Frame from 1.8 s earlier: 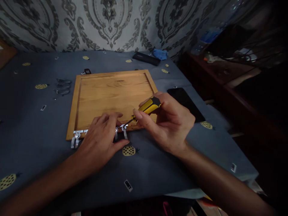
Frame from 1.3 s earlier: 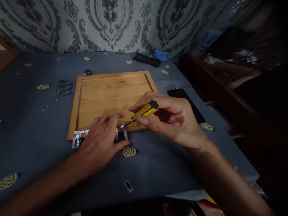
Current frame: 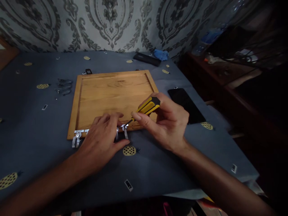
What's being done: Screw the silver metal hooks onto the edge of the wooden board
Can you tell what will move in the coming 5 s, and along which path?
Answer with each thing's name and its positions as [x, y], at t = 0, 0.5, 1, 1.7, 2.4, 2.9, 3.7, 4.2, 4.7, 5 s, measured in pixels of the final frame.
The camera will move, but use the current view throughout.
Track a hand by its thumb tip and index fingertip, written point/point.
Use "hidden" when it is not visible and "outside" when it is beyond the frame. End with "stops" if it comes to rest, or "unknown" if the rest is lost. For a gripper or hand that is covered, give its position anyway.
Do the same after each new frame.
yellow and black screwdriver: [145, 109] [142, 109] [144, 109] [146, 109] [137, 108] [149, 106] [141, 110] [142, 110] [150, 108] [145, 109]
right hand: [129, 114]/[143, 117] [134, 115]/[134, 110] unknown

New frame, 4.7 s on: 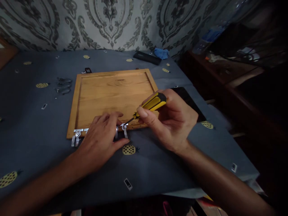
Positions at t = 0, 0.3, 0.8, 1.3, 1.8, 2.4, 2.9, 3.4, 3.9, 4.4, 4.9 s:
yellow and black screwdriver: [149, 106] [145, 107] [141, 110] [142, 113] [143, 112] [151, 108] [144, 111] [143, 111] [154, 106] [146, 109] [141, 112]
right hand: [133, 109]/[147, 114] [129, 113]/[143, 116] [130, 118]/[128, 109] [127, 124]/[131, 112] [127, 118]/[140, 116] [139, 107]/[148, 112] [130, 116]/[140, 115] [128, 117]/[138, 116] [152, 104]/[153, 108] [139, 108]/[144, 114] [130, 120]/[129, 108]

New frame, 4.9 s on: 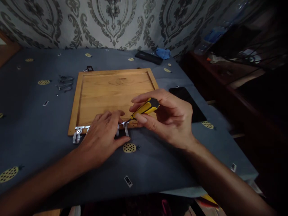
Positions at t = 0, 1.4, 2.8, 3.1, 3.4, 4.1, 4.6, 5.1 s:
yellow and black screwdriver: [144, 109] [148, 106] [183, 101] [154, 105] [149, 106] [141, 110] [142, 111] [155, 106]
right hand: [132, 117]/[132, 105] [139, 107]/[145, 111] [163, 106]/[160, 105] [149, 104]/[154, 109] [142, 107]/[148, 111] [135, 116]/[131, 109] [127, 114]/[141, 117] [145, 106]/[153, 112]

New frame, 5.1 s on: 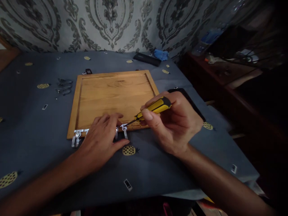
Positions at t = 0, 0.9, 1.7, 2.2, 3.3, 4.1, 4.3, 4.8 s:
yellow and black screwdriver: [152, 109] [145, 113] [140, 111] [158, 108] [143, 111] [139, 117] [139, 117] [139, 114]
right hand: [142, 109]/[150, 115] [131, 114]/[139, 117] [128, 117]/[134, 116] [146, 111]/[148, 110] [133, 119]/[129, 111] [123, 119]/[134, 122] [124, 116]/[136, 123] [121, 120]/[127, 116]

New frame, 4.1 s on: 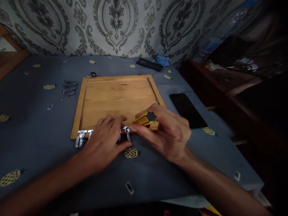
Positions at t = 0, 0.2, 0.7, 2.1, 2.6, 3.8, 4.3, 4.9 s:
yellow and black screwdriver: [144, 119] [145, 119] [144, 117] [160, 109] [147, 114] [144, 106] [135, 117] [142, 117]
right hand: [128, 121]/[139, 125] [130, 118]/[141, 126] [127, 122]/[132, 118] [145, 115]/[148, 115] [134, 119]/[140, 122] [147, 81]/[141, 113] [126, 84]/[142, 124] [136, 91]/[126, 98]

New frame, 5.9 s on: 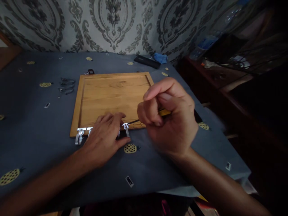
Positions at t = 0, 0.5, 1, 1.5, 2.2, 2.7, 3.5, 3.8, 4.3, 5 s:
yellow and black screwdriver: [161, 114] [154, 115] [161, 111] [151, 113] [155, 116] [158, 116] [159, 116] [162, 113] [150, 111] [147, 112]
left hand: [127, 136]/[125, 121] [126, 136]/[125, 122] [126, 136]/[125, 121] [126, 136]/[124, 123] [126, 137]/[125, 118] [128, 136]/[126, 120] [127, 136]/[125, 122] [127, 136]/[125, 120] [127, 135]/[126, 121] [81, 134]/[77, 119]
right hand: [155, 87]/[152, 96] [149, 93]/[142, 102] [155, 89]/[150, 97] [144, 94]/[137, 100] [147, 97]/[139, 104] [151, 98]/[145, 105] [153, 97]/[149, 103] [156, 93]/[153, 100] [143, 93]/[137, 100] [142, 95]/[136, 99]

